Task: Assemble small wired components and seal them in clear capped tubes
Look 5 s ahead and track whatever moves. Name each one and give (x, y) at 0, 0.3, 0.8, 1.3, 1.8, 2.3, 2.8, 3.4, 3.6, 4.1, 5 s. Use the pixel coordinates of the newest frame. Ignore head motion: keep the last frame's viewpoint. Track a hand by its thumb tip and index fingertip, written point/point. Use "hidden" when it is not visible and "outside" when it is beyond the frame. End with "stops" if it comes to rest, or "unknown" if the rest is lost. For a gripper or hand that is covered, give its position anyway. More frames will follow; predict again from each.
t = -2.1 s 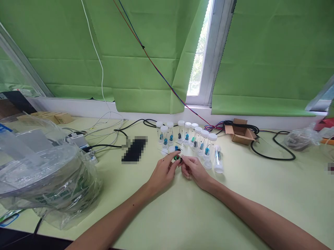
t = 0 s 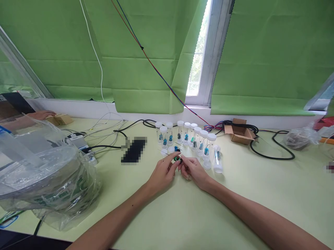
right hand: (182, 154)/(183, 171) (181, 154)/(181, 169) (180, 156)/(181, 167) (181, 154)/(183, 170) (181, 155)/(181, 169) (182, 153)/(180, 168) (181, 155)/(182, 169) (180, 156)/(180, 165) (181, 156)/(181, 166) (182, 154)/(182, 171) (181, 154)/(183, 171)

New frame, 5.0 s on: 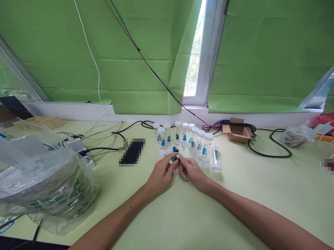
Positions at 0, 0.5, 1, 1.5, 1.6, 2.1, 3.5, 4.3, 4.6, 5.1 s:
right hand: (179, 154)/(181, 172) (178, 156)/(178, 167) (178, 156)/(178, 167) (178, 156)/(179, 171) (178, 155)/(180, 172) (178, 157)/(177, 166) (178, 155)/(181, 173) (179, 155)/(180, 172) (177, 157)/(176, 165) (178, 157)/(180, 170)

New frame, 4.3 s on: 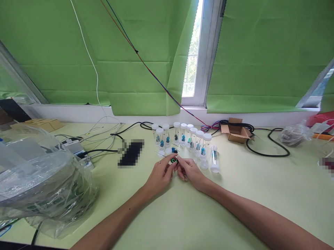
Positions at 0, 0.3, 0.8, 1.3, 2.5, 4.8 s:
green wired component: (173, 160) (172, 159) (172, 160) (173, 161) (176, 163) (181, 144)
right hand: (177, 155)/(179, 173) (176, 158)/(175, 166) (177, 158)/(179, 171) (177, 157)/(181, 173) (177, 159)/(177, 169) (177, 145)/(177, 148)

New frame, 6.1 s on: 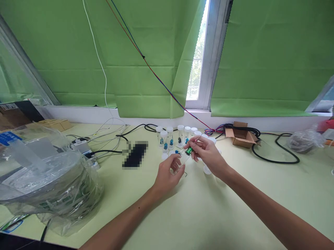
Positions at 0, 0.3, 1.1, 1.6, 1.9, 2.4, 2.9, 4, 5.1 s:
green wired component: (189, 151) (188, 151) (185, 152) (181, 159) (181, 159) (180, 160) (180, 161) (180, 163) (179, 164)
right hand: (189, 141)/(192, 144) (189, 142)/(191, 142) (191, 139)/(190, 144) (190, 140)/(190, 146) (188, 143)/(191, 145) (186, 145)/(190, 145) (186, 145)/(188, 145) (190, 143)/(196, 150) (190, 147)/(196, 153)

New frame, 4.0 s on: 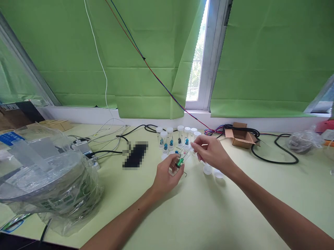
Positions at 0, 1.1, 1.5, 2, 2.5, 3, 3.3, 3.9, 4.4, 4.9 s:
green wired component: (180, 162) (179, 164) (176, 167) (176, 167) (177, 169) (174, 176) (175, 176) (172, 172) hidden hidden
clear plastic tube: (174, 168) (174, 168) (174, 169) (174, 169) (174, 171) (175, 175) (175, 176) (173, 171) (169, 163) (169, 166)
left hand: (183, 165)/(180, 160) (183, 166)/(180, 159) (183, 167)/(181, 160) (182, 167)/(181, 161) (183, 169)/(181, 163) (182, 173)/(183, 169) (182, 174)/(184, 171) (180, 168)/(181, 166) (175, 155)/(171, 155) (176, 155)/(172, 156)
right hand: (190, 143)/(196, 151) (190, 147)/(195, 154) (188, 150)/(193, 157) (188, 152)/(193, 158) (187, 156)/(195, 160) (185, 167)/(193, 169) (187, 172)/(195, 172) (183, 161)/(191, 166) (183, 172)/(182, 172) (185, 172)/(184, 173)

